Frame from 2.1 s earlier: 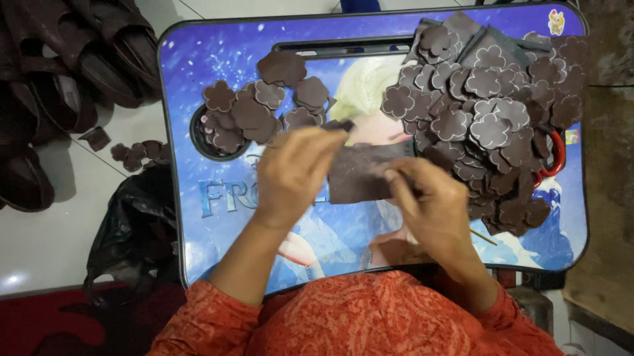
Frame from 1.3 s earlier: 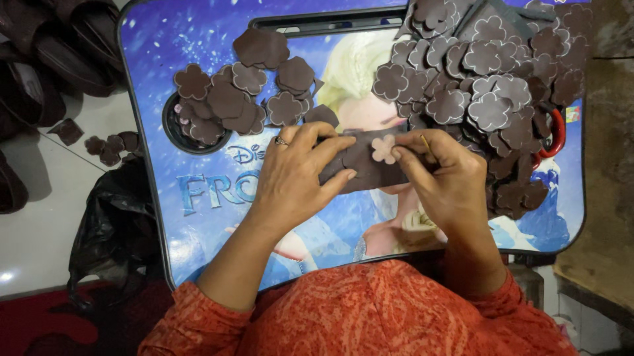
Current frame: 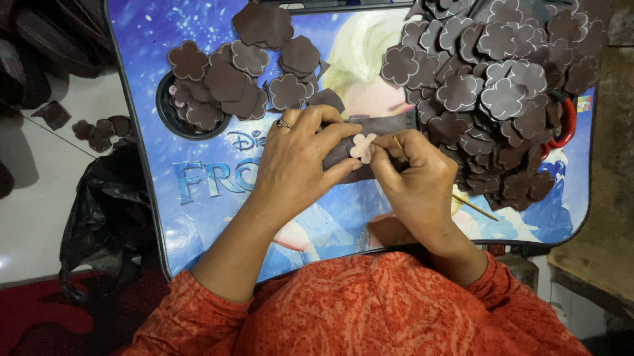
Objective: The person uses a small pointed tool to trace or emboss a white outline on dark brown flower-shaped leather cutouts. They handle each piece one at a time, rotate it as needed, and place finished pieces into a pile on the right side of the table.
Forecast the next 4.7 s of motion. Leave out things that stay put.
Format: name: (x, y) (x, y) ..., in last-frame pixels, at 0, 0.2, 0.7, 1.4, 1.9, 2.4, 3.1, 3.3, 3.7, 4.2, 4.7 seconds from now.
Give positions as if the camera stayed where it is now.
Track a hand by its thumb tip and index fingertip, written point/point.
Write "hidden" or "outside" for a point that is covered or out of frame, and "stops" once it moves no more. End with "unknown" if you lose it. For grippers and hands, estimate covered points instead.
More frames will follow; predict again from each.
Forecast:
small pink flower template: (363, 147) (359, 149) (358, 157) (368, 153) (375, 153) (385, 149) (370, 142) (362, 141) (351, 141) stops
thin gold tracing pen: (402, 150) (397, 151) (393, 160) (407, 166) (415, 165) (423, 161) (392, 154) (374, 155) (359, 158) stops
dark brown leather flower cutout: (357, 149) (353, 151) (356, 159) (368, 155) (375, 156) (385, 152) (369, 142) (361, 141) (350, 141) stops
left hand: (356, 166)/(357, 131) (351, 173)/(353, 133) (348, 166)/(350, 142) (356, 157)/(357, 140) (364, 158)/(365, 139) (375, 158)/(388, 144) (355, 182)/(369, 148) (348, 186)/(357, 155) (339, 185)/(346, 160) stops
right hand: (378, 146)/(386, 145) (375, 146)/(381, 145) (371, 155)/(378, 152) (381, 164)/(386, 151) (390, 163)/(394, 154) (398, 161)/(404, 150) (392, 152)/(388, 152) (371, 152)/(365, 152) (353, 154)/(352, 155) stops

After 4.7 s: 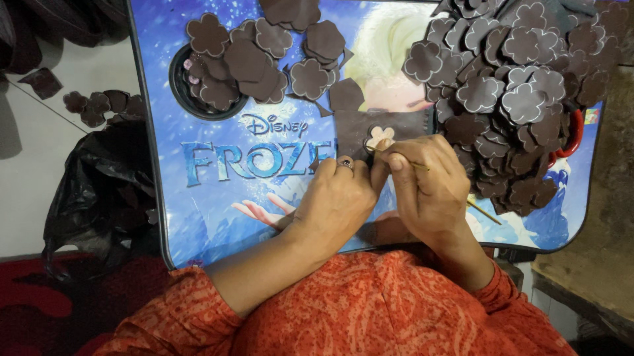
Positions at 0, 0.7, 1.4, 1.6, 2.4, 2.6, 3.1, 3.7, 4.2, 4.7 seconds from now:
thin gold tracing pen: (398, 156) (403, 155) (414, 148) (410, 154) (423, 150) (426, 153) (433, 154) (431, 160) (423, 156) (428, 153)
dark brown leather flower cutout: (379, 138) (379, 144) (381, 143) (383, 142) (388, 147) (388, 147) (387, 149) (386, 145) (384, 138) (384, 136)
left hand: (364, 180)/(373, 155) (364, 186)/(377, 149) (367, 184)/(383, 145) (369, 183)/(381, 147) (372, 186)/(385, 151) (371, 186)/(385, 151) (368, 183)/(390, 144) (369, 178)/(390, 141) (367, 168)/(387, 132) (364, 160)/(385, 134)
right hand: (392, 151)/(393, 151) (399, 149)/(400, 152) (407, 140)/(404, 144) (402, 146)/(401, 150) (424, 142)/(416, 145) (421, 144)/(415, 148) (431, 144)/(428, 150) (427, 150)/(426, 158) (418, 147)/(419, 155) (425, 144)/(423, 151)

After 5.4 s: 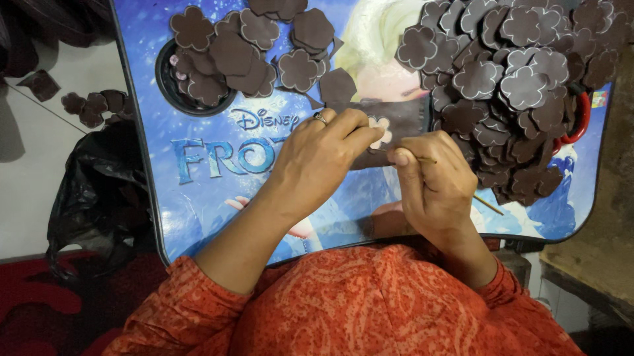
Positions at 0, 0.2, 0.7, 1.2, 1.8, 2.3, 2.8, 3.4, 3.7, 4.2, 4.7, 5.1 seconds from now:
small pink flower template: (379, 132) (379, 131) (380, 132) (380, 132) (381, 134) (377, 142) (379, 145) (382, 138) (401, 164) (394, 153) (433, 128) (407, 135)
thin gold tracing pen: (408, 154) (408, 152) (405, 151) (404, 154) (404, 139) (405, 140) (409, 137) (557, 123) (495, 138) (415, 158) (451, 139) (451, 134)
dark brown leather flower cutout: (379, 133) (379, 132) (381, 133) (381, 133) (379, 136) (383, 147) (395, 150) (522, 106) (568, 75) stops
dark brown leather flower cutout: (338, 86) (338, 86) (338, 86) (338, 86) (338, 86) (338, 86) (338, 86) (338, 86) (338, 86) (352, 96) (379, 138) (382, 142)
left hand: (360, 147)/(381, 127) (359, 146)/(381, 126) (360, 145)/(380, 129) (361, 146)/(379, 130) (354, 123)/(369, 107) (370, 152)/(373, 124) (372, 148)/(364, 134) (370, 141)/(365, 132) (386, 170)/(385, 163) (355, 114)/(349, 77) (381, 144)/(382, 115) (374, 157)/(374, 129)
right hand: (398, 148)/(399, 154) (398, 145)/(398, 151) (393, 144)/(396, 148) (394, 146)/(394, 150) (375, 156)/(391, 123) (374, 168)/(389, 126) (377, 168)/(396, 123) (510, 110)/(540, 102) (418, 153)/(445, 119) (394, 161)/(400, 150) (439, 141)/(438, 118) (419, 137)/(418, 128)

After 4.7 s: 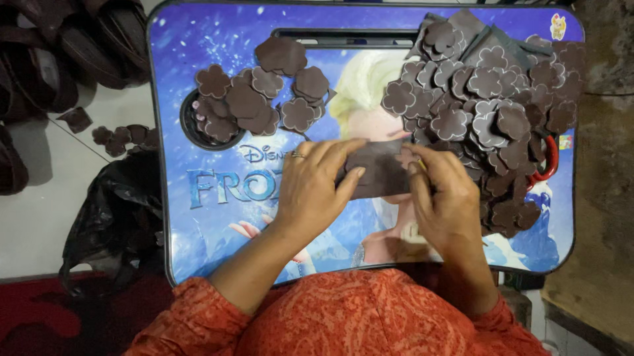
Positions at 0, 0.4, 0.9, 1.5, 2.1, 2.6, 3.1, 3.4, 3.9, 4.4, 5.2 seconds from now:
small pink flower template: (407, 157) (385, 163) (369, 168) (368, 164) stops
thin gold tracing pen: (424, 167) (424, 163) (404, 159) (399, 159) (419, 161) (405, 171) (403, 170) stops
dark brown leather flower cutout: (357, 165) (361, 169) (366, 169) (366, 165) stops
left hand: (360, 171)/(360, 145) (354, 183)/(354, 157) (354, 178)/(358, 156) (353, 177)/(354, 154) (359, 177)/(356, 155) (356, 176)/(355, 153) (358, 177)/(356, 154) (357, 173)/(356, 153) (354, 165)/(355, 153) (353, 167)/(355, 152) (354, 170)/(355, 150)
right hand: (413, 169)/(411, 148) (395, 165)/(394, 157) (381, 169)/(381, 155) (376, 162)/(379, 148) (393, 165)/(399, 146) (379, 175)/(386, 155) (378, 175)/(386, 155) (379, 174)/(387, 155) (385, 171)/(387, 154) (384, 172)/(386, 153) (379, 176)/(385, 156)

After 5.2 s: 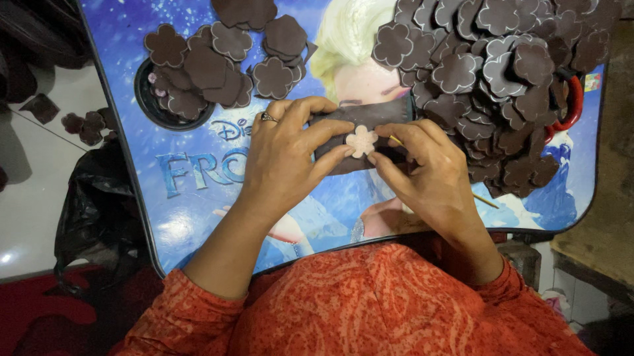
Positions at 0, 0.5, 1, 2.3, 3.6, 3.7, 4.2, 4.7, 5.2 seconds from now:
small pink flower template: (362, 140) (361, 141) (359, 142) (355, 146) (344, 147) stops
thin gold tracing pen: (401, 143) (400, 145) (400, 146) (380, 151) (358, 170) (359, 170) (357, 170) (355, 161) (365, 154)
dark brown leather flower cutout: (362, 142) (361, 143) (359, 144) (354, 146) (343, 147) stops
left hand: (346, 152)/(347, 129) (346, 152)/(344, 130) (346, 151)/(343, 131) (343, 185)/(352, 148) (343, 194)/(338, 159) (358, 200)/(339, 156) (338, 189)/(340, 161) (364, 203)/(341, 160) (335, 190)/(343, 154)
right hand: (375, 156)/(381, 133) (375, 156)/(381, 131) (375, 156)/(381, 134) (399, 151)/(389, 149) (350, 165)/(350, 163) (350, 164)/(352, 162) (348, 164)/(348, 164) (349, 156)/(347, 158) (361, 144)/(361, 148)

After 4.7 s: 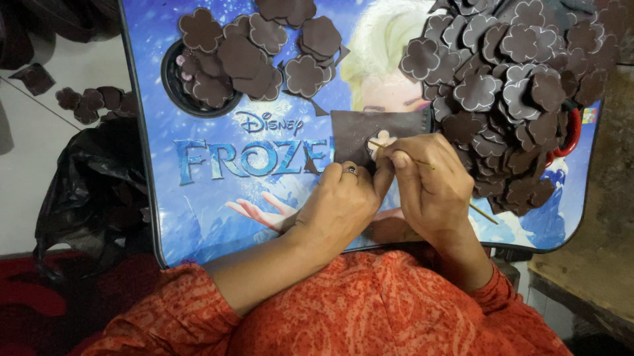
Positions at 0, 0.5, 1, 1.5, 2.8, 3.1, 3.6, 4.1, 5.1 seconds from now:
thin gold tracing pen: (402, 154) (411, 149) (424, 152) (433, 153) (433, 155) (434, 159) (428, 160) (430, 159) (419, 169)
left hand: (394, 199)/(377, 156) (367, 184)/(380, 150) (366, 182)/(381, 145) (372, 179)/(383, 145) (370, 178)/(379, 147) (371, 176)/(381, 146) (368, 177)/(378, 147) (370, 177)/(381, 146) (367, 161)/(382, 143)
right hand: (398, 149)/(395, 151) (409, 140)/(408, 144) (419, 144)/(418, 148) (428, 145)/(426, 149) (428, 145)/(427, 151) (430, 151)/(428, 157) (425, 151)/(423, 156) (426, 150)/(425, 156) (411, 161)/(414, 168)

